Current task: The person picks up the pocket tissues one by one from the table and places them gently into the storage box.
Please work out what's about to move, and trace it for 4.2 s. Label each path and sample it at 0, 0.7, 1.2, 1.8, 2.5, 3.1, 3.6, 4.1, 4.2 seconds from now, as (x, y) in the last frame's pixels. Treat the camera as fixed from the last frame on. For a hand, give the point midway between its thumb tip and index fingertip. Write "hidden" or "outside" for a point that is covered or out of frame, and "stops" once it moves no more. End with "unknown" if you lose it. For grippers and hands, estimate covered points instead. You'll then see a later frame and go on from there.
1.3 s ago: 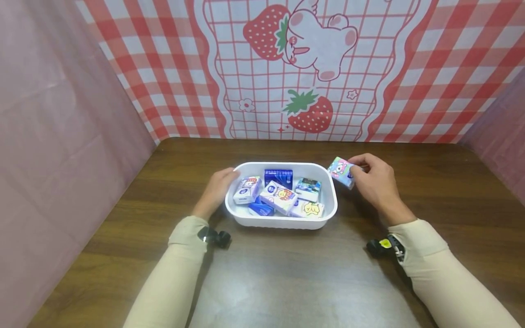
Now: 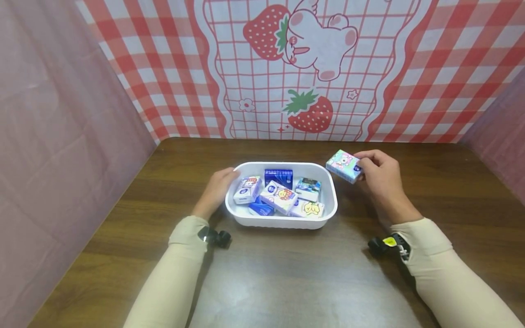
pastel green and blue cartoon tissue pack: (344, 167) (340, 167) (336, 170) (331, 174) (321, 182) (315, 189) (310, 196) (309, 199) (311, 203)
right hand: (361, 156) (355, 158) (349, 160) (343, 162) (333, 169) (326, 175) (319, 182) (317, 184) (316, 187)

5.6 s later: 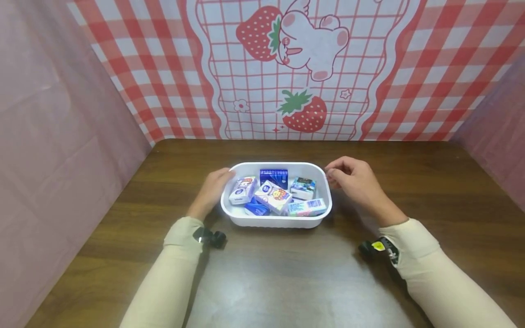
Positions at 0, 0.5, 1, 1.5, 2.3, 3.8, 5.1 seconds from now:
right hand: (331, 170) (336, 175) (342, 176) (343, 178) (350, 181) stops

